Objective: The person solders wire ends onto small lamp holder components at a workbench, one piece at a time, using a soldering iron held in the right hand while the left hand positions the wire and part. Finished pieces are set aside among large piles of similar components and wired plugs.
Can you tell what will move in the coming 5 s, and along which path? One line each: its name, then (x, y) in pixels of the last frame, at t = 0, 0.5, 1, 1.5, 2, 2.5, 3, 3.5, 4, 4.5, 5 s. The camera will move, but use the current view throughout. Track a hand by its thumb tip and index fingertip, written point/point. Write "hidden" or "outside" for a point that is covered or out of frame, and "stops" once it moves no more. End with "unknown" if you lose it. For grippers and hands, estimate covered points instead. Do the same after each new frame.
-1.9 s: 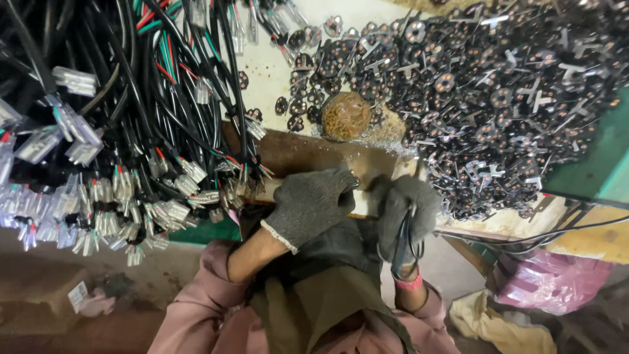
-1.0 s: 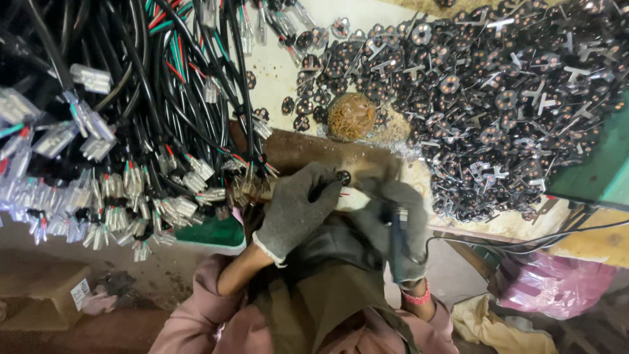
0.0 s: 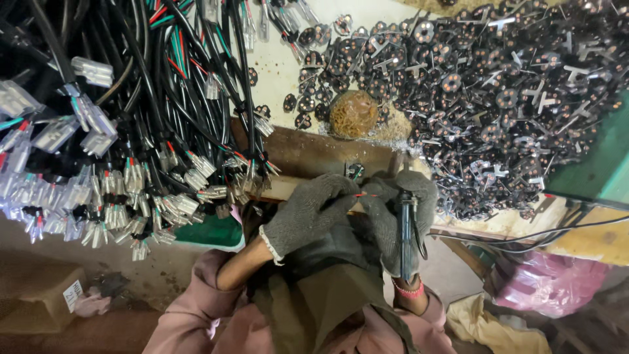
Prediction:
blue-handled soldering iron: (406, 224) (403, 223) (405, 220) (394, 253) (415, 232) (408, 231) (407, 221) (383, 219) (388, 219) (386, 215) (407, 240)
black cable with red and green wire ends: (358, 194) (355, 190) (360, 188) (357, 197) (355, 200) (365, 199) (336, 110) (356, 200) (354, 179) stops
round black lamp holder disc: (354, 170) (348, 164) (352, 166) (356, 191) (350, 174) (358, 176) (307, 88) (353, 177) stops
left hand: (349, 199)/(351, 192) (344, 198)/(344, 188) (349, 193)/(348, 186) (347, 202)/(346, 203) (346, 207)/(343, 197) (353, 206)/(355, 199) (329, 114)/(324, 113) (348, 205)/(349, 198) (343, 185)/(342, 173) (344, 184)/(347, 169) (347, 184)/(342, 177)
right hand: (369, 204)/(391, 184) (368, 205)/(387, 193) (374, 197)/(405, 184) (376, 215)/(379, 203) (375, 204)/(382, 193) (368, 204)/(394, 192) (382, 193)/(409, 190) (357, 201)/(377, 180) (359, 187)/(379, 177) (353, 184)/(364, 169) (368, 204)/(374, 194)

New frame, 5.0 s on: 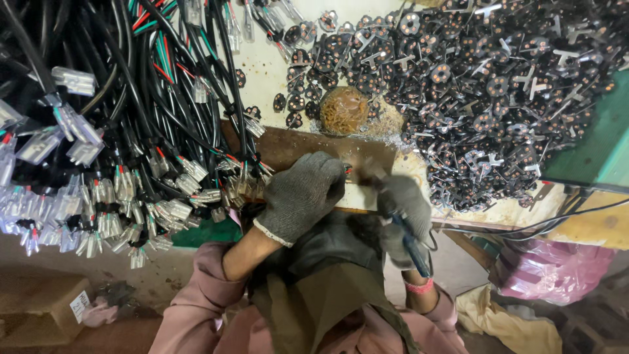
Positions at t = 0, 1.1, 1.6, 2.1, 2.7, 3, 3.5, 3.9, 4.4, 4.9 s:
blue-handled soldering iron: (405, 234) (384, 230) (386, 230) (382, 228) (382, 226) (382, 228) (444, 239) (386, 152) (416, 211) (399, 204)
black cable with red and green wire ends: (346, 171) (346, 175) (347, 172) (348, 174) (346, 170) (348, 171) (326, 174) stops
round black lamp holder disc: (348, 169) (348, 171) (349, 169) (350, 170) (348, 166) (349, 168) (329, 172) stops
left hand: (342, 181)/(336, 174) (345, 178)/(339, 174) (346, 178)/(344, 169) (345, 183)/(342, 170) (346, 181)/(343, 170) (348, 180)/(343, 170) (328, 182)/(327, 174) (326, 176)/(324, 174) stops
right hand: (364, 200)/(370, 190) (361, 214)/(371, 201) (364, 215)/(373, 200) (358, 209)/(367, 197) (361, 212)/(371, 198) (362, 209)/(373, 199) (411, 209)/(418, 203) (385, 123)/(390, 104) (384, 172)/(403, 160) (371, 177)/(385, 161)

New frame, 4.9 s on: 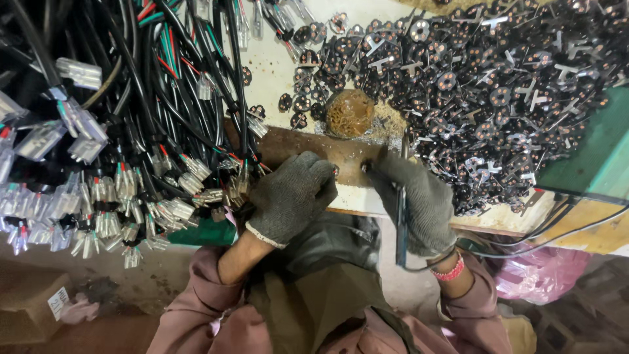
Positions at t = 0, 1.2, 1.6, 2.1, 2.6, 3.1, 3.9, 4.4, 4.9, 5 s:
blue-handled soldering iron: (402, 208) (403, 238) (400, 228) (377, 217) (413, 233) (421, 213) (409, 206) (456, 232) (391, 228) (384, 227)
black cable with red and green wire ends: (332, 172) (334, 174) (334, 172) (333, 173) (344, 176) (348, 211) hidden hidden hidden hidden
round black lamp holder disc: (335, 170) (337, 172) (337, 171) (337, 171) (347, 174) (367, 216) hidden hidden hidden hidden
black cable with red and green wire ends: hidden hidden hidden hidden hidden hidden hidden (412, 199) (340, 192) (341, 197)
left hand: (330, 179)/(326, 176) (329, 182)/(330, 177) (331, 179)/(330, 175) (330, 178)/(328, 176) (337, 184)/(335, 182) (328, 221)/(331, 197) (243, 128)/(217, 97) (340, 232)/(344, 220) (323, 207)/(323, 198) (323, 207)/(324, 196)
right hand: (374, 180)/(389, 165) (384, 187)/(401, 186) (381, 176)/(408, 170) (366, 187)/(365, 163) (397, 200)/(402, 186) (396, 183)/(393, 185) (391, 185)/(406, 178) (411, 200)/(411, 186) (363, 206)/(374, 191) (346, 206)/(373, 189)

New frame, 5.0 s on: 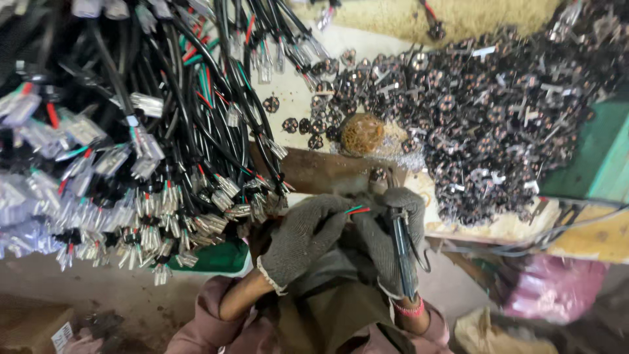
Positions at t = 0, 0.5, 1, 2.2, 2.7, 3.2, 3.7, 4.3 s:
blue-handled soldering iron: (400, 236) (394, 242) (401, 259) (410, 237) (407, 243) (406, 216) (387, 218) (393, 239)
round black lamp holder disc: (377, 175) (377, 175) (377, 175) (377, 175) (377, 175) (377, 177) (358, 181) (357, 179)
black cable with red and green wire ends: (358, 209) (357, 201) (359, 210) (359, 218) (362, 201) (353, 158) (353, 183) (356, 183)
left hand: (342, 219)/(342, 209) (341, 210)/(341, 194) (345, 231)/(351, 208) (353, 223)/(352, 217) (362, 212)/(358, 210) (366, 160)/(357, 156) (351, 190)/(347, 186) (353, 191)/(346, 188)
right hand: (362, 218)/(387, 201) (357, 213)/(388, 206) (362, 219)/(370, 222) (376, 222)/(401, 208) (380, 214)/(401, 200) (371, 192)/(406, 181) (358, 201)/(384, 185) (374, 232)/(381, 216)

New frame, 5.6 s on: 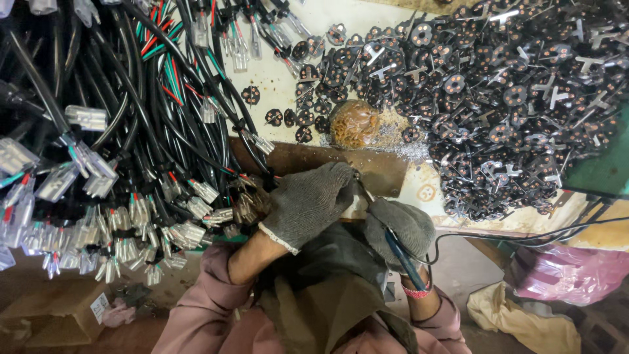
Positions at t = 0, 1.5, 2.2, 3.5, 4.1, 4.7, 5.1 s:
blue-handled soldering iron: (391, 238) (392, 240) (417, 235) (369, 256) (378, 244) (394, 243) (393, 243)
black cable with red and green wire ends: (351, 180) (352, 179) (350, 190) (356, 187) (355, 216) (363, 208) (359, 197)
left hand: (351, 189)/(346, 179) (352, 192)/(345, 184) (349, 195)/(347, 190) (355, 187)/(352, 181) (352, 188)/(346, 183) (342, 214)/(351, 193) (344, 203)/(342, 190)
right hand: (369, 227)/(378, 211) (366, 226)/(376, 209) (411, 217)/(400, 208) (354, 228)/(366, 220) (353, 222)/(366, 204) (362, 208)/(393, 204) (360, 219)/(394, 204)

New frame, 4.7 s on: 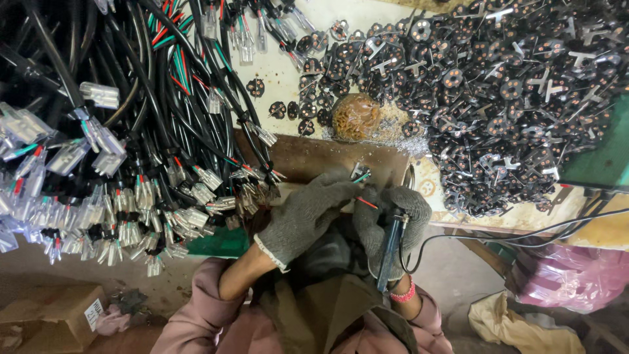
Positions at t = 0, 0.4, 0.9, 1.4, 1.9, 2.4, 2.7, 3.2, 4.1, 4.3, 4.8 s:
blue-handled soldering iron: (395, 236) (393, 238) (406, 223) (410, 221) (404, 225) (403, 225) (410, 222) (411, 224) (414, 228) (414, 228) (419, 229)
black cable with red and green wire ends: (364, 201) (360, 191) (356, 188) (357, 190) (371, 192) (362, 188) (365, 189) (369, 194) (378, 198) (376, 195) (372, 202)
left hand: (343, 205)/(353, 184) (345, 194)/(344, 182) (350, 194)/(348, 184) (346, 198)/(346, 191) (356, 197)/(356, 185) (356, 202)/(357, 189) (358, 194)/(356, 186) (359, 198)/(357, 191) (367, 202)/(367, 197) (367, 198)/(367, 191) (362, 205)/(362, 196)
right hand: (363, 202)/(394, 197) (361, 215)/(395, 199) (368, 197)/(381, 177) (378, 197)/(409, 184) (377, 199)/(406, 186) (376, 201)/(398, 184) (385, 209)/(396, 187) (383, 198)/(410, 191) (385, 199)/(390, 188) (380, 202)/(383, 191) (381, 198)/(395, 191)

